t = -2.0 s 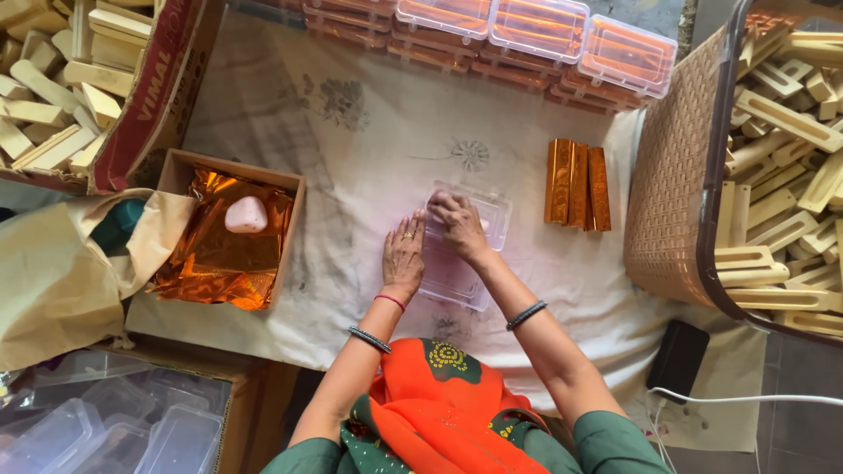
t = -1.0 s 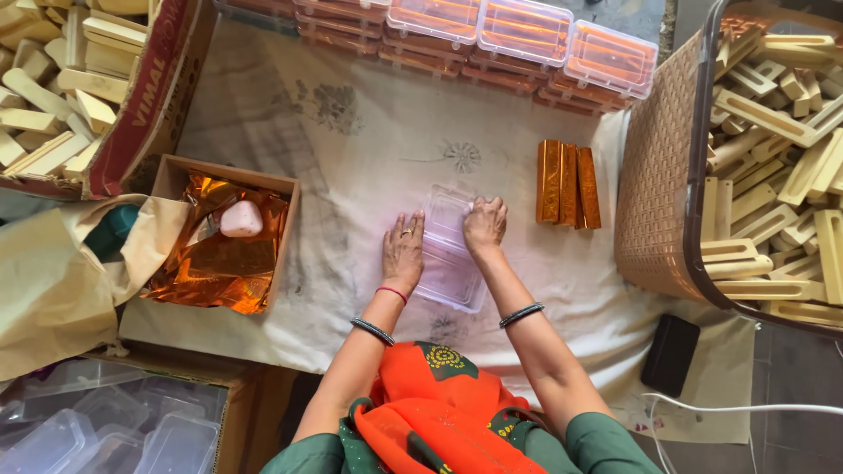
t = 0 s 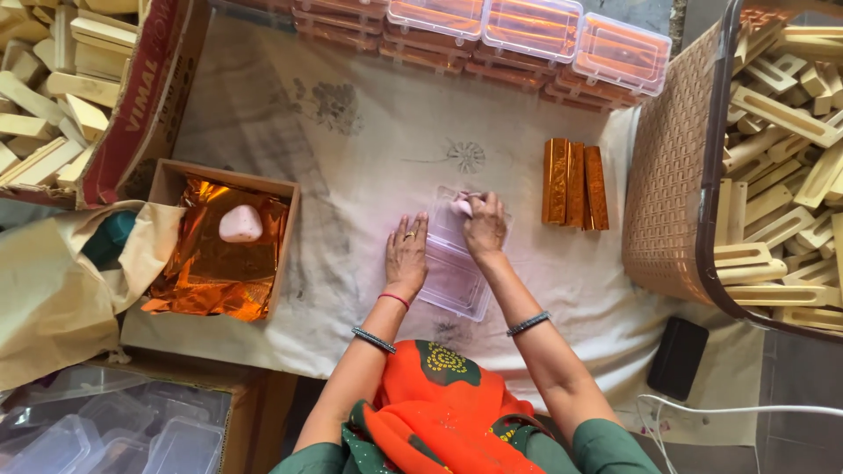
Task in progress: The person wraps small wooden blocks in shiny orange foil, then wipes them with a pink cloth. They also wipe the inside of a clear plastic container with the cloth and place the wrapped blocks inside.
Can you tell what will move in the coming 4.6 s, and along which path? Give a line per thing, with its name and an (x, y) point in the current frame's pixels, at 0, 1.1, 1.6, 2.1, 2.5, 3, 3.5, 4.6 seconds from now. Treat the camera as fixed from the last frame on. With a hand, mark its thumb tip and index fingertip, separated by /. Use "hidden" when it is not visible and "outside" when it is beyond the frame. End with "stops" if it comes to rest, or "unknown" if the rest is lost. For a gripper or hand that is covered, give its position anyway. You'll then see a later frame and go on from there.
pink cloth: (465, 205) (524, 231) (454, 233) (503, 234) (462, 208) (502, 237) (495, 257) (432, 297)
left hand: (415, 249)/(423, 214) (415, 243)/(429, 211) (416, 247)/(428, 212) (416, 246)/(425, 213) (416, 245)/(426, 215) (414, 248)/(423, 214) (418, 255)/(419, 214) (434, 316)/(417, 251)
right hand: (473, 215)/(467, 199) (494, 233)/(496, 230) (462, 248)/(456, 235) (510, 241)/(509, 230) (461, 214)/(465, 205) (506, 240)/(496, 226) (502, 261)/(492, 251) (430, 317)/(421, 307)

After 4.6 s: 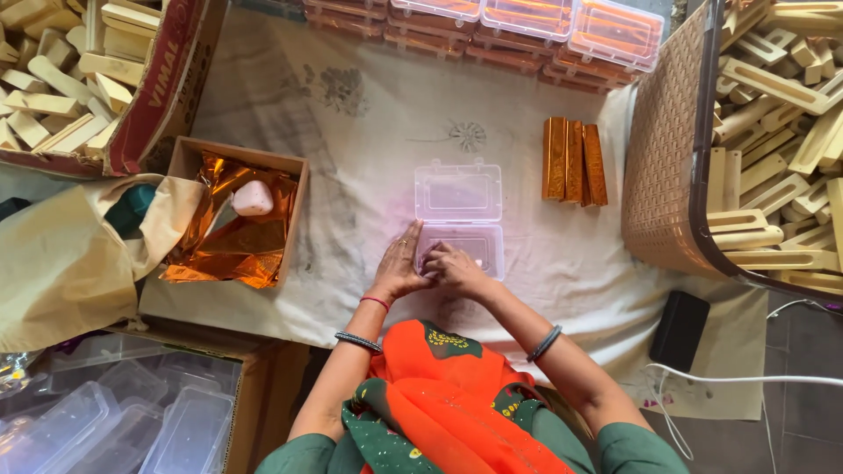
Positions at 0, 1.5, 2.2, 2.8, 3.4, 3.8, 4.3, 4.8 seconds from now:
clear plastic hinged container: (460, 224) (465, 233) (453, 237) (453, 239) (467, 234) (469, 230) (476, 213) (468, 222)
pink cloth: (433, 263) (517, 228) (483, 211) (474, 204) (444, 218) (518, 201) (551, 219) (463, 202)
left hand: (436, 282)/(418, 219) (425, 211)/(440, 200) (450, 277)/(410, 215) (446, 277)/(415, 216) (449, 268)/(428, 222) (445, 247)/(420, 212) (464, 234)/(450, 205) (452, 248)/(440, 221)
right hand: (432, 283)/(423, 273) (510, 235)/(519, 227) (478, 232)/(489, 201) (459, 220)/(461, 194) (424, 237)/(424, 212) (505, 210)/(520, 204) (556, 217)/(557, 215) (454, 215)/(458, 207)

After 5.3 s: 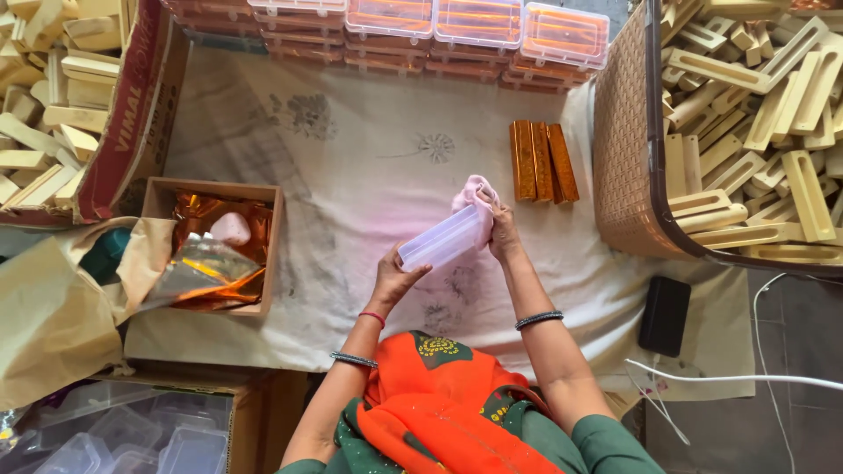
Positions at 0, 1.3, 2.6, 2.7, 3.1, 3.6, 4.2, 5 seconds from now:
clear plastic hinged container: (445, 240) (439, 218) (456, 241) (451, 238) (438, 225) (448, 217) (454, 230) (432, 240)
pink cloth: (477, 199) (452, 262) (486, 206) (478, 223) (462, 242) (464, 252) (476, 228) (489, 204)
left hand: (431, 265)/(422, 247) (412, 232)/(406, 235) (435, 238)/(458, 244) (431, 235)/(453, 237) (415, 229)/(446, 223) (427, 222)/(454, 220) (433, 227)/(456, 232) (429, 276)/(379, 227)
right hand: (482, 195)/(474, 193) (454, 264)/(459, 241) (487, 212)/(481, 201) (484, 219)/(474, 213) (440, 267)/(437, 241) (463, 255)/(469, 222) (479, 223)/(470, 210) (484, 209)/(489, 205)

